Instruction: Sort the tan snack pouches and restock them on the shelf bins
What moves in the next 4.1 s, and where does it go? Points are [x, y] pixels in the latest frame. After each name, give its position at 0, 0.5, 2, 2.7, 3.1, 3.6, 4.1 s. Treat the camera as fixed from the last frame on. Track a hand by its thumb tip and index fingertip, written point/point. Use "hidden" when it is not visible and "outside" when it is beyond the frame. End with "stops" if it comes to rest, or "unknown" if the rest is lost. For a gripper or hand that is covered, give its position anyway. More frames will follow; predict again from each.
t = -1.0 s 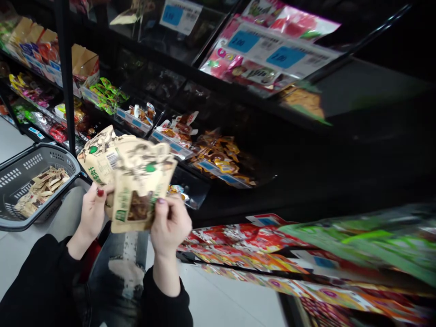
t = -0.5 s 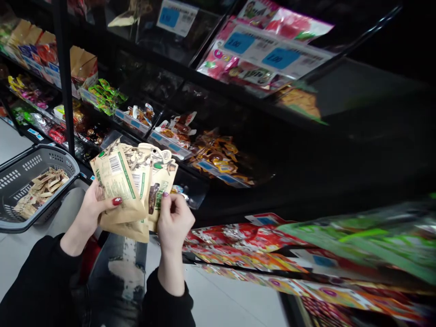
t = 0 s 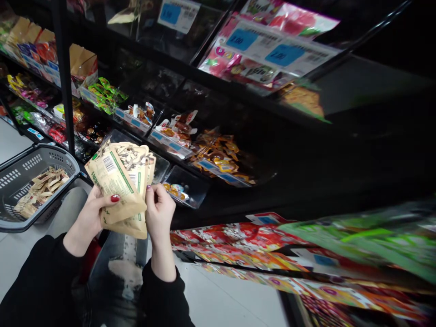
stack of tan snack pouches: [123, 186] [114, 181] [119, 183] [115, 184] [118, 184] [113, 175] [108, 178]
tan snack pouch: hidden hidden [129, 187] [180, 178] [149, 179] hidden hidden
tan snack pouch: hidden hidden hidden [113, 187] [117, 187] [122, 181] [156, 175]
left hand: [119, 196]/[113, 179] [129, 205]/[125, 187] [121, 190]/[119, 181] [104, 189]/[112, 177] [110, 192]/[116, 186] [117, 189]/[117, 182] [104, 178]/[109, 180]
right hand: [149, 186]/[149, 200] [132, 190]/[138, 198] [146, 189]/[145, 200] [186, 200]/[179, 202] [155, 193]/[148, 196] [123, 206]/[132, 202] [150, 209]/[149, 205]

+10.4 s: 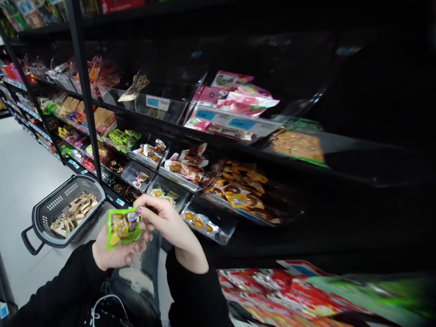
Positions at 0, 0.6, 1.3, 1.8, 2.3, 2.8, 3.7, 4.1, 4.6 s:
green braised egg packet: [124, 227] [131, 210] [121, 202] hidden hidden hidden hidden hidden hidden
green braised egg packet: hidden hidden hidden hidden hidden hidden [120, 200] [132, 217] [132, 198]
left hand: [122, 217]/[146, 221] [131, 207]/[124, 205] [116, 195]/[129, 202] [77, 203]/[75, 202] [78, 224]/[80, 227] [82, 229]/[85, 230] [109, 200]/[115, 200] [115, 217]/[124, 208] [121, 193]/[123, 191]
right hand: [133, 204]/[133, 213] [142, 200]/[145, 211] [148, 205]/[139, 200] unknown

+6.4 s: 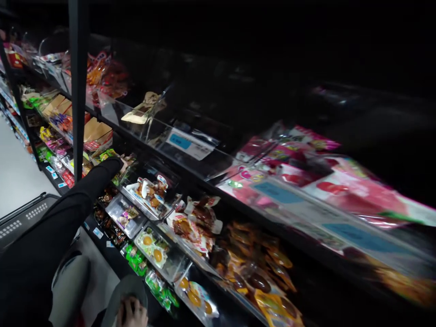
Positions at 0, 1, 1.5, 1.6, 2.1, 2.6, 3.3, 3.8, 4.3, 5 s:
green braised egg packet: hidden hidden hidden hidden hidden [39, 300] [35, 302] [35, 326] [52, 290] outside
green braised egg packet: hidden hidden [83, 239] [73, 280] outside outside outside outside outside outside
green braised egg packet: hidden hidden [89, 215] [72, 246] [33, 316] [19, 317] [15, 320] outside outside outside
right hand: [125, 305]/[123, 298] [123, 305]/[118, 298] [103, 298]/[120, 265] outside/[73, 300] outside/[90, 312] outside outside unknown

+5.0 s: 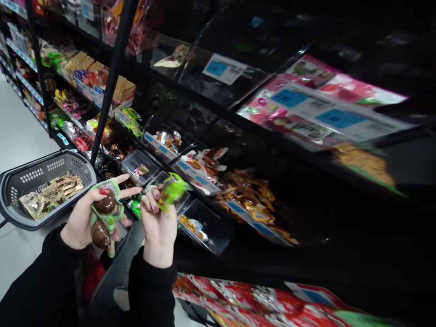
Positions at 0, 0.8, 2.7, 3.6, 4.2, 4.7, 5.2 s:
green braised egg packet: [171, 192] [204, 240] hidden hidden hidden hidden hidden
green braised egg packet: [102, 234] [96, 222] [97, 197] [151, 221] hidden hidden hidden
green braised egg packet: [106, 202] [95, 191] [79, 177] [83, 181] [96, 186] [110, 189] [123, 198]
left hand: [109, 191]/[125, 179] [98, 183]/[113, 177] [88, 176]/[84, 172] [81, 175]/[85, 164] [95, 176]/[101, 163] [102, 201]/[112, 170] [118, 201]/[125, 183]
right hand: [160, 188]/[161, 189] [200, 219]/[197, 231] [114, 193]/[110, 180] [135, 222]/[155, 206] [90, 185]/[85, 183] [125, 183]/[112, 183] [136, 190]/[118, 190]

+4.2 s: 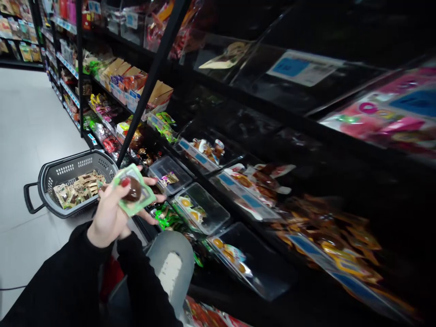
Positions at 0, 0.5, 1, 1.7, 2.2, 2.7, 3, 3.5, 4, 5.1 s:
green braised egg packet: [133, 190] [142, 194] [156, 206] [163, 202] hidden hidden hidden hidden hidden hidden
green braised egg packet: hidden hidden hidden hidden hidden hidden hidden hidden [187, 109] [124, 170]
bunch of green braised egg packets: hidden hidden hidden hidden hidden hidden hidden [167, 119] [188, 109] [159, 215]
left hand: [134, 180]/[139, 168] [132, 205]/[146, 175] [150, 208]/[159, 190] [155, 217]/[167, 187] [160, 224]/[166, 199] [124, 189]/[128, 180] [123, 187]/[126, 181] [120, 188]/[122, 184] [121, 185]/[123, 181] [124, 172]/[123, 168]
right hand: [122, 187]/[115, 184] [159, 191]/[144, 188] [172, 201]/[150, 196] [163, 205]/[165, 195] unknown

